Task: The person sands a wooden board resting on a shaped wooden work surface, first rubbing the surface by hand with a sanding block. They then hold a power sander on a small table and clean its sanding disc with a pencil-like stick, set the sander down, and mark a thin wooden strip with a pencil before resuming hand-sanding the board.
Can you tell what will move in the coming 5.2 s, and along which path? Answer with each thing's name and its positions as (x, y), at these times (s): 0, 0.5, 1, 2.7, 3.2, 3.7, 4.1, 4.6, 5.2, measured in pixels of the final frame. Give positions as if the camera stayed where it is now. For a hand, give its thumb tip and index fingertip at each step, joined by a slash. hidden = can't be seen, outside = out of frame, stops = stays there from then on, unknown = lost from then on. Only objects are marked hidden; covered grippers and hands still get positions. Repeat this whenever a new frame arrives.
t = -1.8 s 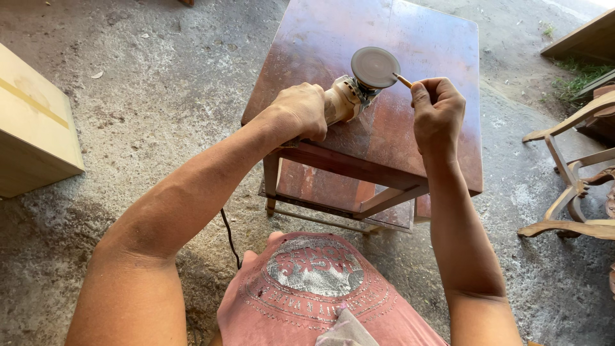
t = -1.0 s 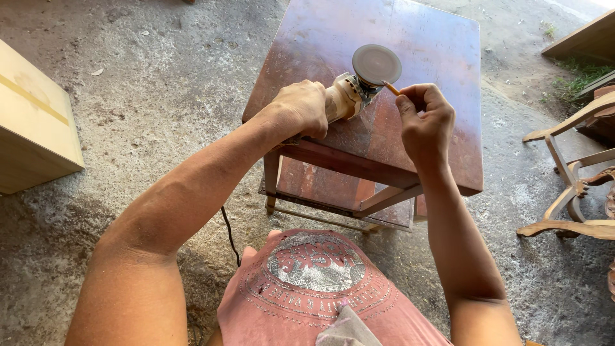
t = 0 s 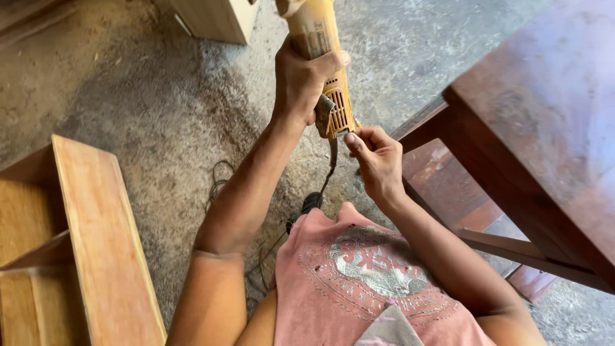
yellow angle grinder with sanding disc: (317, 40) (273, 76) (275, 97) hidden (302, 154) (302, 154) (302, 154) hidden hidden
short yellow pencil: (358, 125) hidden hidden (356, 192) (337, 161) (359, 156) (525, 311) outside outside
small metal hinge: (324, 111) (287, 133) (286, 142) hidden hidden (320, 167) (485, 268) outside outside
left hand: (342, 58)/(329, 46) (293, 87)/(283, 78) (289, 104)/(278, 99) unknown
right hand: (349, 138)/(350, 136) (317, 148)/(314, 148) (311, 152)/(312, 159) (357, 196)/(353, 196) (339, 165)/(340, 163) (366, 168)/(357, 159) (494, 305)/(522, 305) outside outside

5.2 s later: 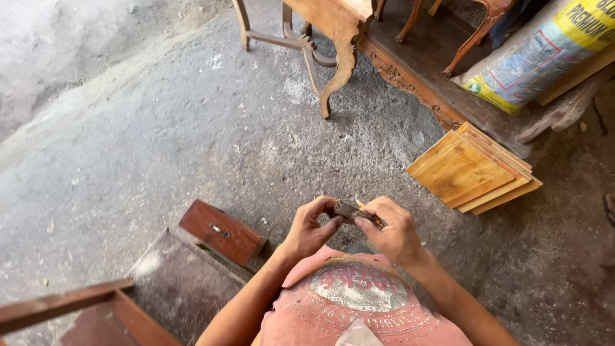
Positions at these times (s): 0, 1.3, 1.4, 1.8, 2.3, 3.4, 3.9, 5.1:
short yellow pencil: (368, 210) outside outside outside outside outside stops
small metal hinge: (349, 212) (225, 29) (233, 17) outside hidden hidden hidden hidden
left hand: (343, 218)/(339, 206) (223, 18)/(221, 5) (237, 4)/outside outside outside outside outside outside
right hand: (358, 220)/(363, 211) outside outside outside outside outside stops

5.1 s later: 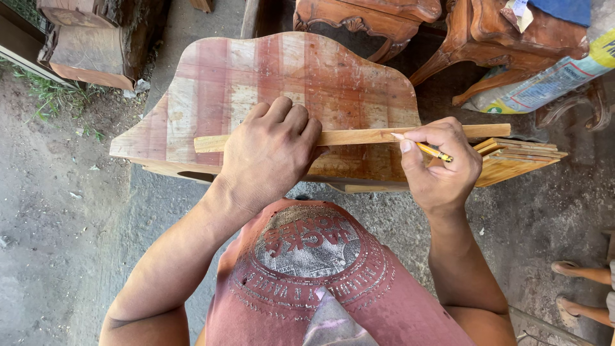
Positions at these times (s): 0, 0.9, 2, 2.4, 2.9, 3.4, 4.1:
short yellow pencil: (424, 147) (427, 149) (429, 151) (428, 151) (422, 154) (423, 152) (443, 147)

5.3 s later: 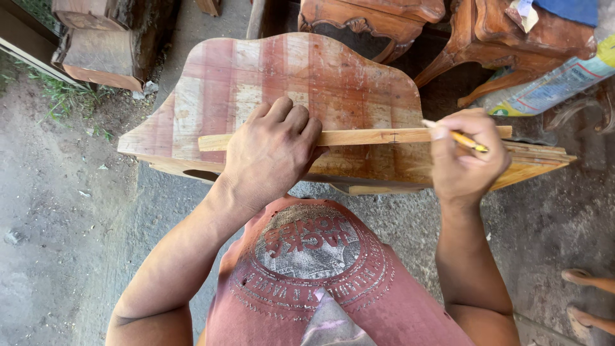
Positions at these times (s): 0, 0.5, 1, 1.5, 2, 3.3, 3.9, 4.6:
short yellow pencil: (456, 136) (440, 114) (536, 156) (450, 165) (452, 151) (460, 148) (460, 151) (458, 156)
light rectangular wooden board: (355, 137) (352, 135) (312, 134) (341, 140) (331, 137) stops
left hand: (323, 151)/(308, 130) (256, 158)/(238, 134) (311, 146)/(306, 127) (340, 148)/(331, 140) (342, 146)/(337, 134) (345, 150)/(342, 136) (346, 145)/(346, 132) (347, 142)/(343, 129)
right hand: (437, 128)/(440, 127) (435, 106)/(438, 100) (519, 138)/(529, 140) (427, 148)/(440, 148) (429, 139)/(441, 135) (436, 135)/(445, 137) (436, 137)/(446, 141) (435, 141)/(448, 141)

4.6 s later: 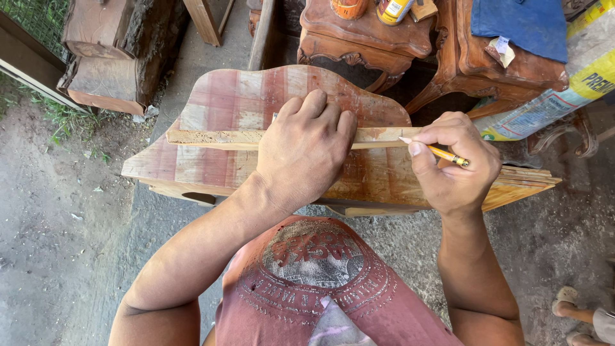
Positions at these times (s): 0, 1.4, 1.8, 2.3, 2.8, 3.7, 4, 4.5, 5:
short yellow pencil: (435, 151) (449, 156) (439, 91) (432, 96) (545, 116) (367, 159) (346, 157) (353, 151) (352, 153)
light rectangular wooden board: (325, 138) (328, 142) (326, 114) (309, 114) (322, 137) (313, 153) (312, 152) stops
small metal hinge: (275, 118) (279, 120) (264, 125) (246, 130) (228, 136) (208, 154) (214, 153) (225, 148) (223, 145)
left hand: (338, 142)/(335, 130) (338, 148)/(338, 133) (318, 122)/(332, 66) (217, 127)/(173, 81) (306, 145)/(301, 126) (295, 161)/(273, 146) (299, 162)/(278, 145) (298, 156)/(284, 145) (291, 148)/(280, 143)
right hand: (415, 139)/(426, 138) (428, 144)/(437, 143) (428, 74)/(433, 74) (425, 77)/(425, 76) (526, 115)/(537, 105) (349, 151)/(356, 145) (332, 152)/(337, 146) (337, 144)/(340, 140) (333, 145)/(339, 143)

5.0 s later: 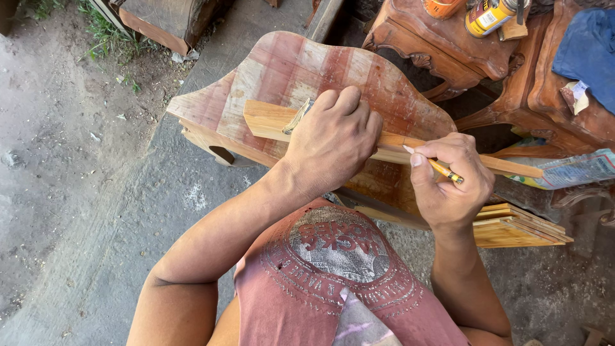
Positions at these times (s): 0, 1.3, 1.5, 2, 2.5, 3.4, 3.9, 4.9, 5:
short yellow pencil: (434, 164) (442, 165) (437, 164) (444, 159) (439, 160) (438, 157) (439, 159) (436, 157) (445, 158)
right hand: (415, 151)/(424, 151) (422, 154)/(430, 152) (419, 153)/(427, 152) (425, 150)/(431, 150) (423, 149)/(429, 148) (423, 148)/(427, 149) (422, 149)/(427, 150) (423, 147)/(429, 149) (430, 145)/(435, 147)

